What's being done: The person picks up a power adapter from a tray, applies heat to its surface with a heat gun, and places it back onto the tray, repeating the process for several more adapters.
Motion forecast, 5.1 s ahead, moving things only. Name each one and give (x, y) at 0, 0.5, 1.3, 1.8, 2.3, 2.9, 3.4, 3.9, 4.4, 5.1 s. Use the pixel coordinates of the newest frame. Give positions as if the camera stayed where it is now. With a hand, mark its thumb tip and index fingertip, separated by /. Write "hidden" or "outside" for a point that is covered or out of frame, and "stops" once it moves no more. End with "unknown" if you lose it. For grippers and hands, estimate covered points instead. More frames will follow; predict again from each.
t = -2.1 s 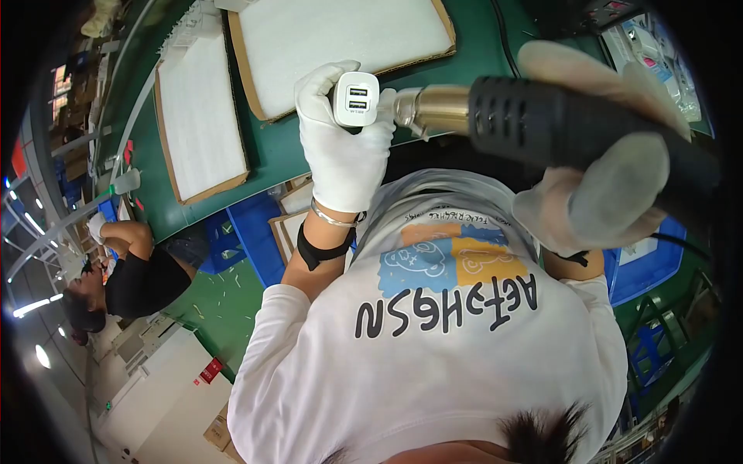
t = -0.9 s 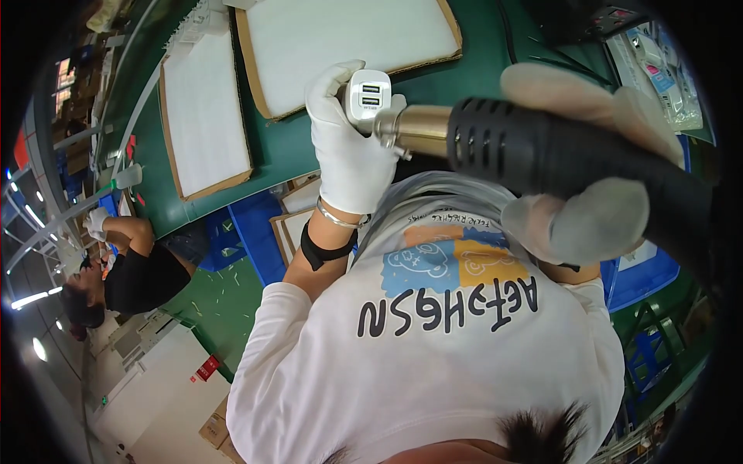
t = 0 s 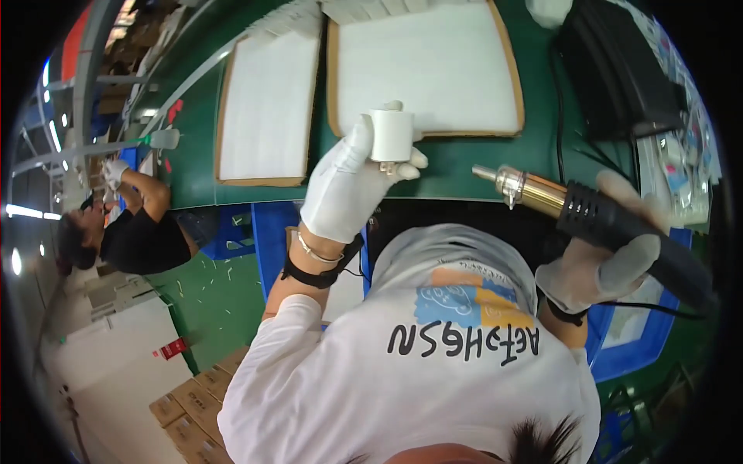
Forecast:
black heat gun with metal nozzle: (592, 216) (618, 209) (615, 206) (619, 222) (629, 221) (603, 241) (598, 227) (604, 231) (603, 241) (608, 233)
white USB power adapter: (391, 137) (235, 51) hidden hidden hidden hidden hidden hidden hidden hidden
white USB power adapter: hidden hidden hidden hidden (433, 98) (450, 154) stops
left hand: (346, 111)/(396, 109) (243, 48)/(232, 43) outside outside (450, 130)/(432, 75) (468, 183)/(442, 126) (471, 183)/(443, 127) (474, 183)/(445, 130) (473, 180)/(441, 131) (473, 178)/(439, 131)
right hand: (652, 251)/(641, 179) (668, 237)/(653, 182) (658, 232)/(660, 187) (660, 248)/(661, 209) (674, 250)/(681, 210) (649, 255)/(626, 203) (645, 242)/(632, 194) (645, 255)/(628, 199) (641, 260)/(625, 205) (641, 252)/(633, 201)

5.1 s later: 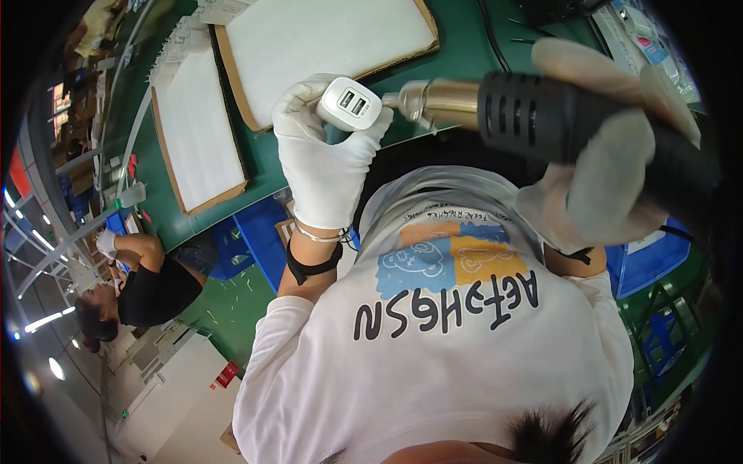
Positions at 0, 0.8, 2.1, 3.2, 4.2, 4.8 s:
black heat gun with metal nozzle: (546, 119) (535, 124) (477, 114) (553, 196) (535, 299) (538, 247)
white USB power adapter: (348, 104) (343, 109) (334, 105) (346, 148) (373, 208) (376, 176)
left hand: (388, 117)/(325, 87) (385, 114)/(314, 91) (363, 115)/(307, 88) (290, 123)/(345, 126) (330, 163)/(381, 190) (331, 129)/(381, 160)
right hand: (612, 134)/(574, 62) (593, 161)/(602, 83) (536, 103)/(535, 46) (631, 228)/(622, 116) (574, 328)/(618, 253) (566, 259)/(604, 194)

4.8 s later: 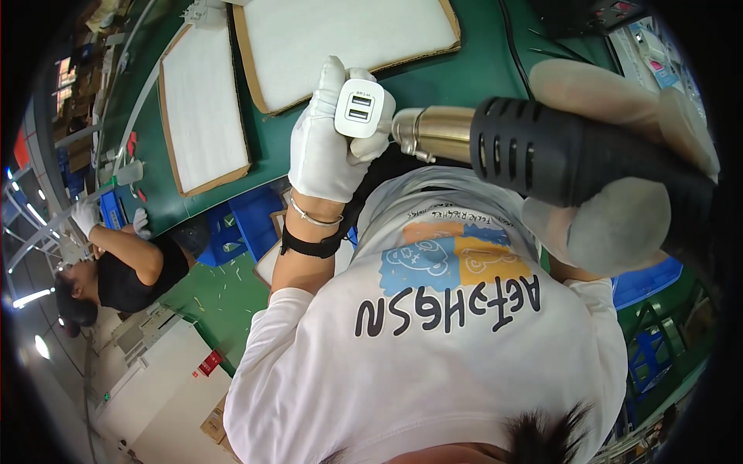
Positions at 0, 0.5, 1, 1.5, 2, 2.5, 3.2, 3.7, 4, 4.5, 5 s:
black heat gun with metal nozzle: (546, 153) (559, 66) (570, 71) (592, 96) (585, 94) (565, 73) (588, 100) (565, 133) (559, 110) (571, 70) (571, 48)
white USB power adapter: (359, 108) (363, 83) (368, 88) (373, 93) (371, 98) (372, 101) (372, 96) (361, 88) (326, 96) (175, 43) hidden
left hand: (314, 59)/(364, 90) (318, 38)/(369, 66) unknown
right hand: (582, 169)/(610, 82) (512, 87)/outside (565, 101)/(588, 19) (593, 114)/(627, 34) (597, 119)/(635, 57) unknown

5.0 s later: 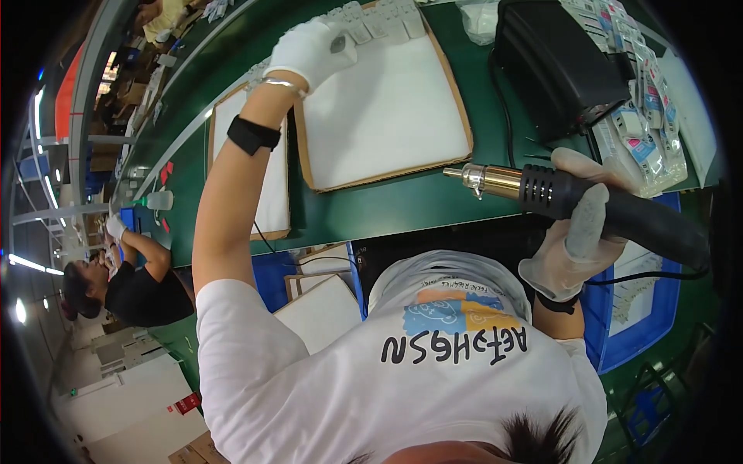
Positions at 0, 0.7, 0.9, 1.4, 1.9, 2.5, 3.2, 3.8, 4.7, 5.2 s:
black heat gun with metal nozzle: (557, 194) (580, 199) (567, 194) (584, 217) (547, 241) (565, 227) (548, 221) (537, 218) (525, 228) (534, 216)
white USB power adapter: hidden (356, 93) (371, 124) (394, 177) (410, 191) (407, 196) (409, 197) (409, 191) stops
left hand: (341, 48)/(340, 31) (362, 104)/(356, 81) (369, 137)/(370, 106) (411, 196)/(388, 151) (429, 213)/(404, 171) (435, 209)/(415, 177) (436, 199)/(419, 175) (431, 199)/(414, 170) (429, 198)/(411, 163) (434, 199)/(405, 167)
right hand: (589, 192)/(612, 163) (615, 194)/(628, 175) (606, 187)/(618, 162) (636, 215)/(627, 173) (596, 236)/(598, 195) (591, 234)/(598, 189) (614, 219)/(595, 175) (607, 231)/(596, 184) (573, 211)/(571, 165) (571, 224)/(561, 185)

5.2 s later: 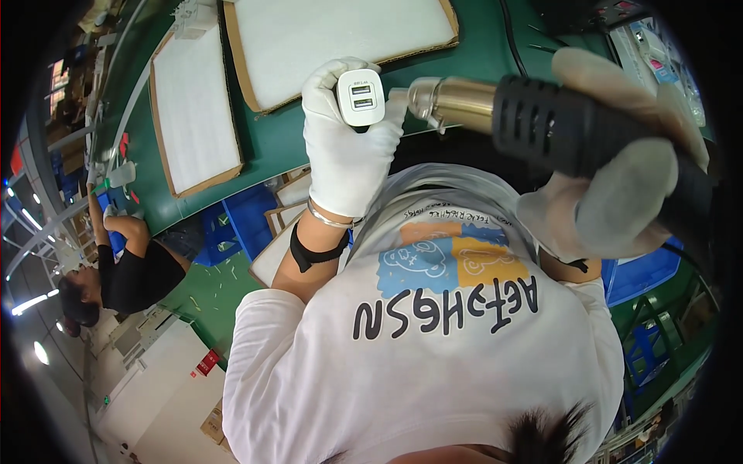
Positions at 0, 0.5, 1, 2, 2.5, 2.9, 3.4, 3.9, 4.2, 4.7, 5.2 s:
black heat gun with metal nozzle: (557, 128) (546, 126) (526, 108) (524, 116) (527, 123) (620, 108) (589, 136) (582, 139) (538, 127) (606, 110) (627, 104)
white USB power adapter: (361, 97) (360, 98) (353, 97) (356, 90) (358, 87) (364, 92) (373, 93) (351, 91) (346, 95) (152, 78) (164, 41)
left hand: (401, 106)/(356, 69) (401, 104)/(355, 69) (395, 102)/(350, 68) (380, 106)/(345, 59) (384, 107)/(347, 55) (309, 69)/(395, 66) (318, 65)/(407, 60) (392, 104)/(307, 50) (388, 112)/(301, 51) (164, 76)/(148, 62) (171, 34)/(161, 20)
right hand: (621, 153)/(602, 83) (596, 107)/(564, 53) (612, 94)/(579, 19) (545, 99)/(540, 49) (664, 155)/(637, 62) unknown

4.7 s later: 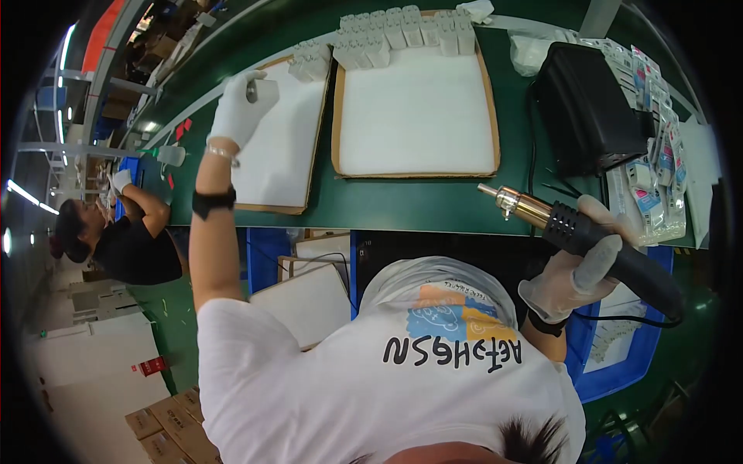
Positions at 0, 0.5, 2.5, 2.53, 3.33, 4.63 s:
black heat gun with metal nozzle: (580, 232) (592, 228) (578, 249) (578, 246) (559, 249) (582, 275)
white USB power adapter: (265, 93) (274, 63) hidden hidden hidden hidden
white USB power adapter: hidden hidden (437, 184) (438, 185) (439, 192) (457, 219)
left hand: (275, 98)/(267, 77) (283, 61)/(279, 41) (455, 214)/(445, 160) (454, 215)/(445, 162) (457, 218)/(442, 172) (469, 240)/(458, 191)
right hand: (617, 244)/(614, 213) (623, 237)/(622, 209) (622, 244)/(630, 193) (620, 240)/(626, 190) (598, 177)/(582, 156) (573, 216)/(543, 218)

